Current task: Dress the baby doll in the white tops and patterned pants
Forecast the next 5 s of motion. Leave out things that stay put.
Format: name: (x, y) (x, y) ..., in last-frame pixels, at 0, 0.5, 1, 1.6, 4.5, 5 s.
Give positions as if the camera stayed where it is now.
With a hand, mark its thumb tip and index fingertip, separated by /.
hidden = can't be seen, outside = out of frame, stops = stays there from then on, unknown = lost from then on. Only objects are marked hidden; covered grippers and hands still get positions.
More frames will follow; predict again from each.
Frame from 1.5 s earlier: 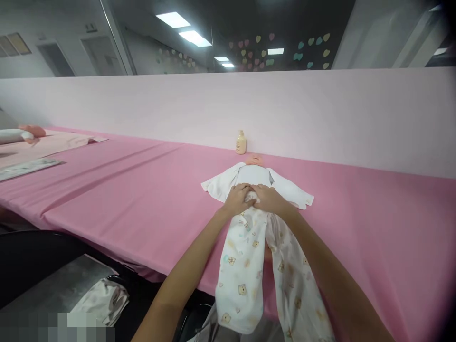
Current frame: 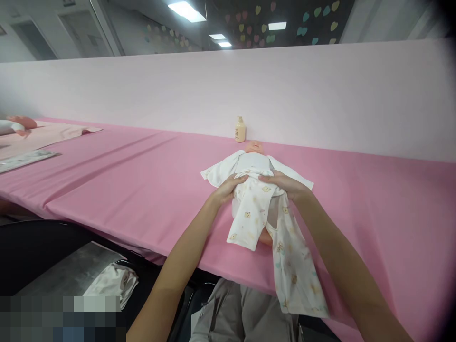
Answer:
white patterned baby pants: (267, 219) (271, 216) stops
left hand: (251, 179)/(255, 177) (253, 185)/(258, 183) (257, 189)/(262, 183) (251, 181)/(257, 182) unknown
right hand: (258, 184)/(253, 178) (256, 177)/(254, 173) (260, 182)/(256, 177) (258, 191)/(252, 179) (258, 171)/(260, 154) (246, 182)/(248, 162)

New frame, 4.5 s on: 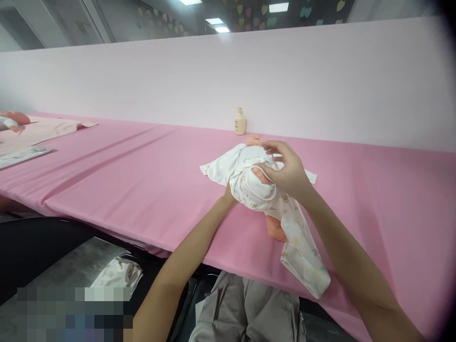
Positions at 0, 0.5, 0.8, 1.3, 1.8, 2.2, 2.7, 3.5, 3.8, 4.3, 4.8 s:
white patterned baby pants: (274, 204) (274, 207) (271, 207) (265, 200) (261, 205) (261, 202) (262, 201) (254, 210) (253, 207) (254, 205) (251, 203)
right hand: (259, 164)/(262, 146) (247, 175)/(249, 154) (248, 174)/(254, 155) (235, 207)/(224, 195) (254, 198)/(236, 187) (254, 187)/(248, 181) (255, 180)/(253, 176) (258, 179)/(251, 179) (253, 176)/(248, 180) (256, 180)/(250, 178) (254, 187)/(246, 179)

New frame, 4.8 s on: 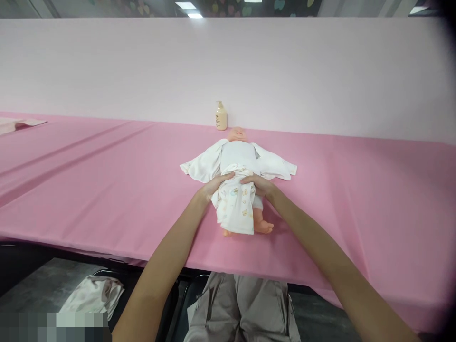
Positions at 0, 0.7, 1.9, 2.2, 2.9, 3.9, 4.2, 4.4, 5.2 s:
left hand: (236, 175)/(244, 176) (231, 178)/(239, 176) (235, 190)/(241, 172) (230, 186)/(240, 178) (234, 189)/(240, 169) (239, 185)/(241, 171) (243, 189)/(243, 169) (241, 183)/(243, 174) (247, 190)/(245, 178)
right hand: (238, 184)/(230, 176) (238, 185)/(232, 175) (243, 175)/(238, 175) (240, 183)/(234, 177) unknown

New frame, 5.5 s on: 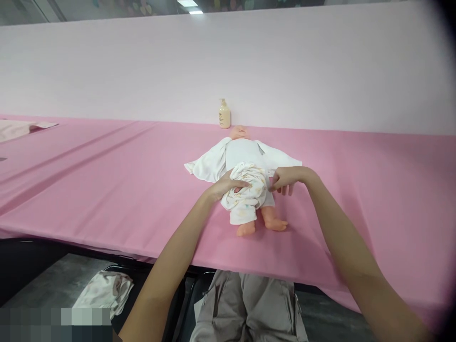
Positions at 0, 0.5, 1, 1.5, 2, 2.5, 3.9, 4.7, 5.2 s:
white patterned baby pants: (247, 193) (243, 191) (246, 194) (248, 196) (248, 192) (246, 191) (251, 193) (253, 183) (258, 190)
right hand: (271, 193)/(277, 191) (257, 187)/(254, 180) (256, 173)/(250, 151) (255, 157)/(252, 147) (246, 172)/(243, 163) (248, 178)/(246, 173) (247, 180)/(248, 180) (266, 171)/(262, 163) (270, 167)/(263, 165)

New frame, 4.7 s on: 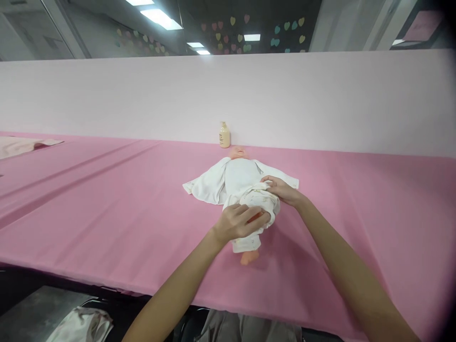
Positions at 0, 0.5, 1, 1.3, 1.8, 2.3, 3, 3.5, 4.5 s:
white patterned baby pants: (254, 205) (259, 213) (264, 220) (263, 217) (268, 218) (269, 221) (269, 222) (250, 217) (249, 207)
left hand: (258, 216)/(265, 220) (291, 256)/(304, 253) (255, 193)/(255, 193) (249, 187)/(249, 199) (258, 195)/(252, 198) (250, 194)/(252, 198) (258, 201)/(248, 207) (234, 192)/(223, 195) (224, 172)/(221, 174)
right hand: (267, 192)/(262, 184) (270, 189)/(263, 185) (271, 201)/(268, 199) (273, 189)/(268, 188) (263, 190)/(251, 188) (260, 193)/(254, 187) (261, 199)/(270, 200) (260, 191)/(275, 191) (253, 170)/(258, 174)

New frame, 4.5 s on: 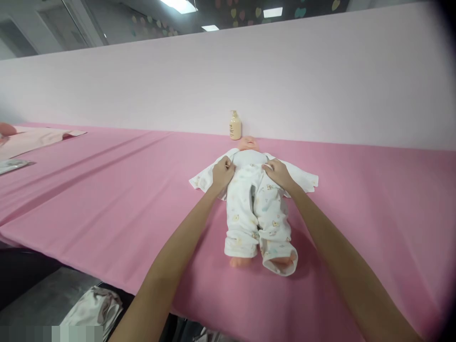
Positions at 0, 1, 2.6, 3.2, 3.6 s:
white patterned baby pants: (256, 209) (257, 211) (256, 195) (255, 197) (251, 204)
baby doll: (251, 171) (251, 171) (252, 163) (254, 161) (253, 168)
right hand: (264, 166)/(270, 172) (265, 165)/(266, 168) (274, 161)/(279, 168) (280, 163)/(273, 176) (272, 160)/(266, 167)

